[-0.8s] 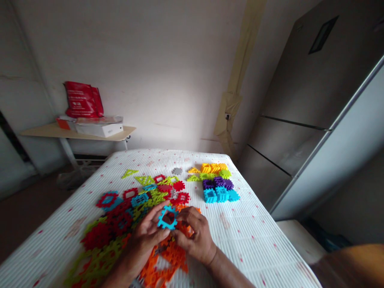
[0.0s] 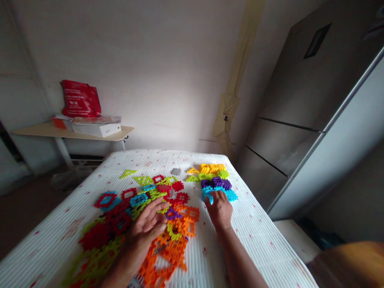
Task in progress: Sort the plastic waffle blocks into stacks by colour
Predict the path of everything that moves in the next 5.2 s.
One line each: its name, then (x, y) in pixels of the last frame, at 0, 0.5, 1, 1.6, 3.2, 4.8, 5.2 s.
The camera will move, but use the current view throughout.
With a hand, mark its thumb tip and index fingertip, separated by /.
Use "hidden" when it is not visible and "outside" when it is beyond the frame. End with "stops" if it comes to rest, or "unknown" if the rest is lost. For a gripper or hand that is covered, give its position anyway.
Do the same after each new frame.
blue window waffle block: (139, 200) (139, 200) (137, 200) (143, 197) (221, 191) stops
blue open-frame waffle block: (148, 188) (148, 188) (148, 188) (148, 188) (148, 188) (148, 184) (176, 201)
left hand: (165, 218)/(162, 199) (165, 219)/(162, 199) (133, 205)/(135, 198) (136, 203)/(137, 201) (157, 212)/(155, 207) (150, 179)/(148, 175) (170, 208)/(174, 197)
right hand: (210, 196)/(210, 196) (210, 198)/(211, 198) (206, 197)/(205, 197) (198, 203)/(196, 204) (221, 195)/(224, 192) (220, 191)/(218, 193) (190, 206)/(190, 205)

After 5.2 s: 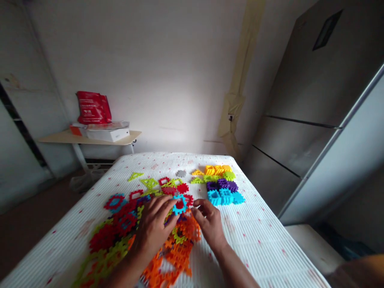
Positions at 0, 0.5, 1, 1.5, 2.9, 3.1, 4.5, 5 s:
blue open-frame waffle block: (179, 204) (180, 209) (183, 210) (214, 194) stops
solid blue waffle block: hidden hidden hidden hidden hidden hidden (127, 204) (150, 204)
left hand: (174, 211)/(178, 200) (175, 217)/(180, 206) (176, 216)/(183, 208) (173, 215)/(180, 208) (120, 194)/(118, 192) (124, 197)/(121, 193) (131, 192)/(130, 192) (149, 199)/(150, 194)
right hand: (194, 209)/(194, 207) (182, 220)/(182, 212) (186, 222)/(185, 206) (216, 197)/(218, 194) (212, 197)/(213, 194) (212, 197)/(212, 195) (213, 198)/(211, 198) (199, 208)/(196, 207)

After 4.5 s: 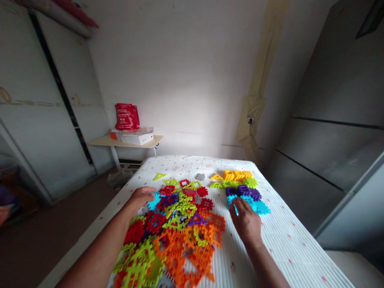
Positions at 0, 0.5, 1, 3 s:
solid blue waffle block: (154, 201) (175, 203) (204, 210) hidden
left hand: (157, 190)/(156, 190) (175, 198)/(175, 194) (202, 210)/(194, 209) (195, 218)/(193, 215)
right hand: (234, 204)/(231, 203) (220, 213)/(217, 211) (204, 225)/(208, 214) unknown

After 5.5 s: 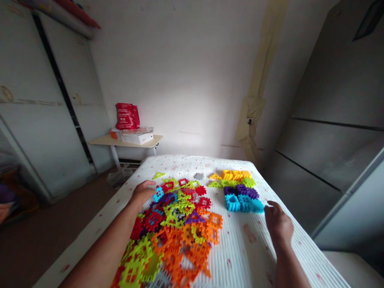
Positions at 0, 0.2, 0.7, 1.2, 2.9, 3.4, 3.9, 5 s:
blue window waffle block: (158, 194) (162, 187) (194, 211) (198, 214) (247, 201) (244, 202) stops
left hand: (157, 183)/(156, 183) (161, 183)/(159, 180) (187, 205)/(187, 203) (192, 208)/(190, 205) (178, 200)/(179, 197) (154, 206)/(159, 208) unknown
right hand: (268, 206)/(267, 203) (266, 205)/(264, 201) (196, 227)/(200, 207) (196, 228)/(199, 210) (247, 198)/(249, 195) (244, 199)/(243, 197) (242, 201)/(239, 198) (241, 201)/(238, 200)

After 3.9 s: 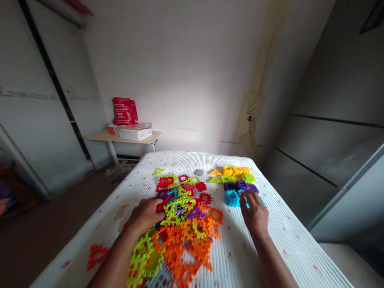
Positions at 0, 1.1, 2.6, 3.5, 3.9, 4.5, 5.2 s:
blue window waffle block: hidden (155, 228) (192, 211) (246, 192) (245, 194) stops
right hand: (243, 196)/(240, 194) (242, 197)/(239, 195) (199, 225)/(200, 211) (246, 197)/(250, 190) (246, 198)/(249, 193) (247, 195)/(250, 190) (244, 196)/(243, 192)

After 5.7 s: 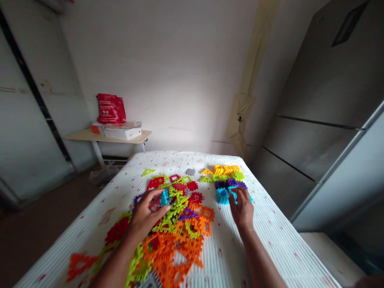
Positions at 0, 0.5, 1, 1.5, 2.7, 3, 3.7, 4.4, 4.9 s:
solid blue waffle block: (164, 198) (172, 209) (178, 215) (212, 191) (248, 197) stops
blue open-frame waffle block: (164, 193) (164, 193) (164, 193) (164, 193) (164, 193) (164, 193) (166, 186) (168, 180) (185, 204)
left hand: (167, 204)/(164, 192) (166, 212)/(170, 199) (171, 217)/(176, 203) (177, 211)/(178, 204) (179, 214)/(180, 208) (179, 215)/(181, 209) unknown
right hand: (232, 194)/(230, 190) (186, 225)/(188, 211) (182, 231)/(184, 214) (215, 203)/(217, 192) (247, 200)/(249, 195) (247, 200)/(249, 194) (256, 197)/(255, 191) (249, 194)/(245, 189) (198, 214)/(198, 205)

